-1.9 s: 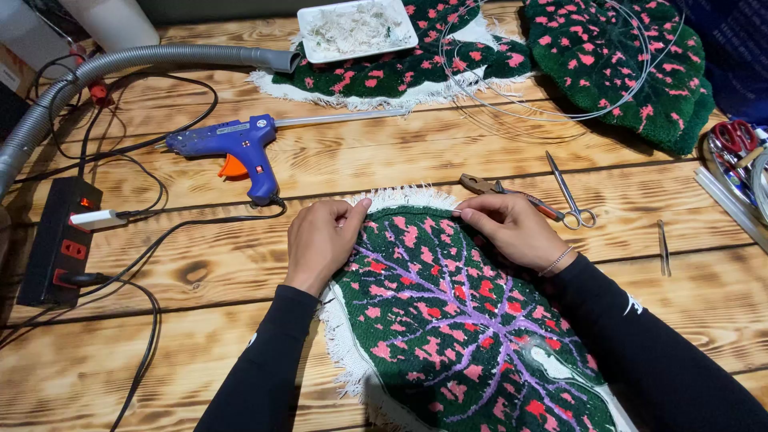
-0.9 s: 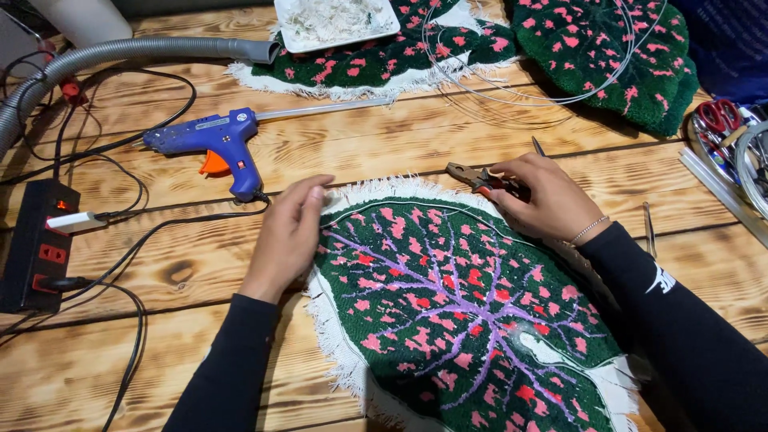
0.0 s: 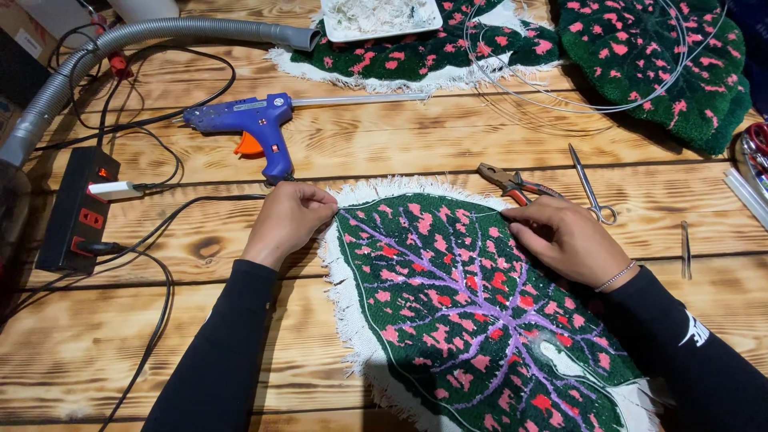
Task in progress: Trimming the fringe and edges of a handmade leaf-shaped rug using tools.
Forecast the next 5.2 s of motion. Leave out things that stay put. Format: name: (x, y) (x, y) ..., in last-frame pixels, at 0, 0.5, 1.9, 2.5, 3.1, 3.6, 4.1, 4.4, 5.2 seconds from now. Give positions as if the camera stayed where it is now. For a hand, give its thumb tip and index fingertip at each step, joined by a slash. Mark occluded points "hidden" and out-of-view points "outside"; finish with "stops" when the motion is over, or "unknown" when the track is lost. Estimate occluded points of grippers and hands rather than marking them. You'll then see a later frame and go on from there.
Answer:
left hand: (334, 209)/(331, 209) (333, 207)/(333, 206) (356, 213)/(354, 204) (425, 252)/(383, 194) (430, 251)/(379, 195) (434, 254)/(384, 196) (424, 248)/(384, 198) (441, 255)/(385, 198) (464, 258)/(429, 197)
right hand: (515, 232)/(507, 214) (467, 314)/(499, 212) (484, 308)/(515, 218) (483, 309)/(521, 210) (480, 307)/(516, 212) (480, 309)/(509, 217) (480, 305)/(506, 226) (481, 306)/(504, 227) (513, 294)/(525, 207)

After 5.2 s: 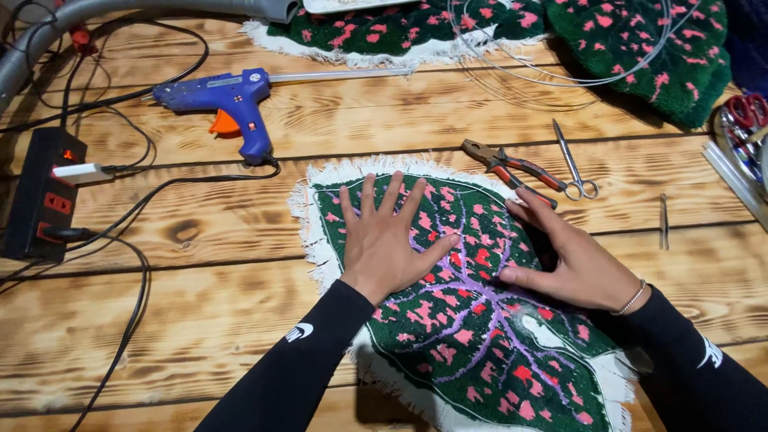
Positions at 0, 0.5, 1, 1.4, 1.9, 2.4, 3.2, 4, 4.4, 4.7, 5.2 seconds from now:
pliers with red and black handles: (500, 164) (506, 165) (541, 166) (525, 200) (506, 186) (529, 236) (373, 173) (430, 143) (418, 139) (416, 136) (501, 166)
thin wire bent into a leaf outline: (452, 181) (462, 184) (469, 186) (466, 188) (450, 186) (456, 191) (475, 198) (462, 187) (450, 185) stops
left hand: (457, 241)/(421, 179) (456, 244)/(424, 182) (452, 242)/(422, 181) (457, 221)/(426, 182) (446, 220)/(427, 181) stops
right hand: (506, 277)/(519, 189) (516, 194)/(521, 155) (549, 185)/(554, 163) (551, 210)/(546, 201) (515, 222)/(522, 200) (538, 260)/(536, 240) (387, 182)/(397, 160) (436, 177)/(453, 141) (425, 155)/(429, 130) (420, 151)/(427, 129) (527, 170)/(525, 163)

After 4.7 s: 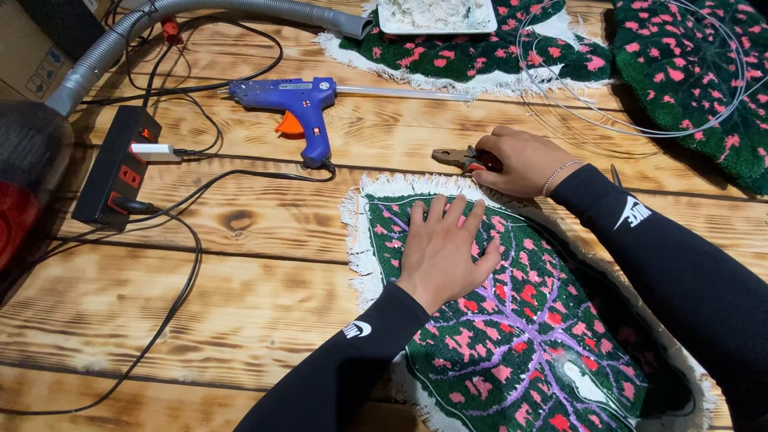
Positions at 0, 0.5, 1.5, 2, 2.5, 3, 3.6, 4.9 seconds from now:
pliers with red and black handles: (473, 161) (557, 201) (666, 277) (707, 302) (735, 356) (733, 354) (671, 291) (575, 235)
thin wire bent into a leaf outline: (504, 210) (509, 212) (545, 223) (548, 225) (551, 226) (552, 226) (545, 222) (529, 219)
left hand: (494, 243)/(477, 199) (496, 245)/(481, 202) (504, 245)/(502, 205) (505, 246)/(505, 207) (505, 246)/(507, 208) (505, 247)/(508, 208) (502, 246)/(504, 207) (502, 247)/(489, 202)
right hand: (475, 175)/(483, 155) (586, 209)/(582, 202) (674, 313)/(680, 294) (685, 335)/(712, 323) (701, 401)/(727, 368) (701, 398)/(742, 379) (701, 311)/(675, 299) (591, 266)/(608, 240)

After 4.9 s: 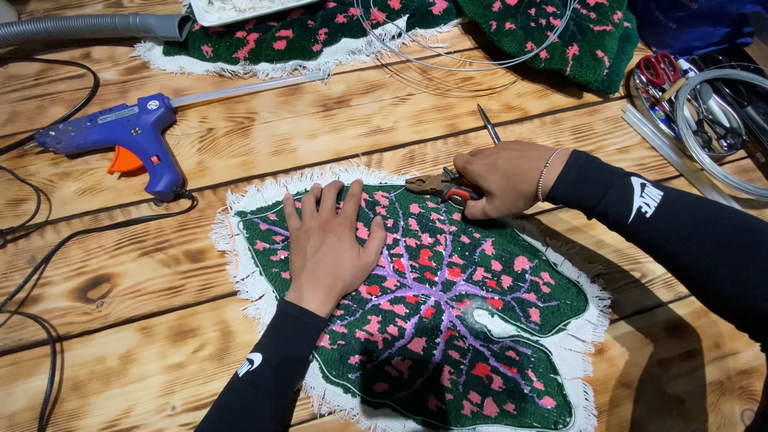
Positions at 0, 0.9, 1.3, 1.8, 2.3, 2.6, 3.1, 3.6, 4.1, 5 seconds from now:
pliers with red and black handles: (448, 188) (466, 197) (461, 203) (505, 197) (477, 199) (477, 199) (502, 206) (495, 215) (495, 211) (477, 208)
thin wire bent into a leaf outline: (400, 186) (407, 186) (409, 186) (411, 187) (417, 190) (419, 188) (425, 189) stops
left hand: (379, 223)/(356, 181) (380, 223)/(356, 183) (381, 223)/(357, 182) (382, 224)/(358, 183) (381, 226)/(371, 184) (383, 216)/(372, 184) (391, 217)/(396, 175) (399, 225)/(405, 180) (402, 225)/(405, 179) (404, 226)/(398, 179)
right hand: (466, 213)/(478, 184) (477, 219)/(498, 196) (466, 225)/(495, 207) (505, 220)/(529, 201) (486, 222)/(504, 202) (483, 223)/(501, 203) (521, 203)/(513, 194) (501, 252)/(521, 220) (506, 245)/(514, 221) (486, 234)/(499, 208)

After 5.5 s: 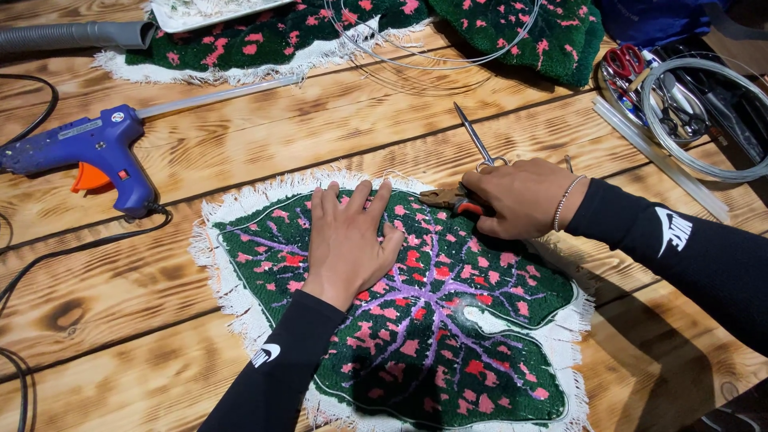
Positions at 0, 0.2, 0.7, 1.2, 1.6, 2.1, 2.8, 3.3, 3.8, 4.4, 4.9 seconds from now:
pliers with red and black handles: (463, 200) (463, 197) (463, 199) (457, 207) (497, 203) (484, 211) (480, 217) (472, 224) (503, 221) (490, 213) (490, 211)
right hand: (480, 228)/(482, 196) (480, 218)/(479, 188) (477, 221)/(485, 193) (465, 230)/(486, 208) (502, 228)/(517, 201) (486, 244)/(512, 216) (482, 241)/(508, 216) (471, 247)/(499, 227) (499, 250)/(524, 224) (497, 253)/(509, 209) (508, 244)/(506, 207)

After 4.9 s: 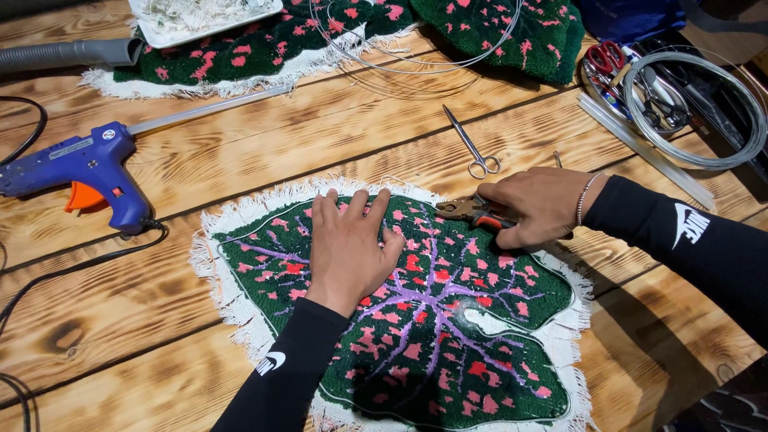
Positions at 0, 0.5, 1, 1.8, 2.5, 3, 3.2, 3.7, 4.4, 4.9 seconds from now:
pliers with red and black handles: (481, 212) (493, 201) (507, 217) (587, 245) (607, 286) (604, 283) (603, 285) (582, 244) (371, 153) (371, 160)
thin wire bent into a leaf outline: (413, 199) (413, 198) (416, 193) (419, 201) (418, 198) (417, 197) (417, 198) (421, 202) (350, 200) (306, 200)
left hand: (389, 233)/(382, 188) (390, 232)/(384, 187) (392, 232)/(388, 187) (394, 231)/(393, 187) (397, 230)/(395, 187) (397, 228)/(395, 186) (396, 230)/(396, 187) (392, 231)/(382, 188) (181, 266)/(160, 242) (207, 276)/(192, 273)
right hand: (500, 244)/(496, 208) (512, 232)/(510, 196) (525, 238)/(524, 206) (606, 276)/(602, 237) (624, 310)/(610, 274) (622, 308)/(609, 270) (621, 307)/(611, 272) (590, 272)/(593, 238) (384, 169)/(386, 140) (277, 203)/(274, 182)

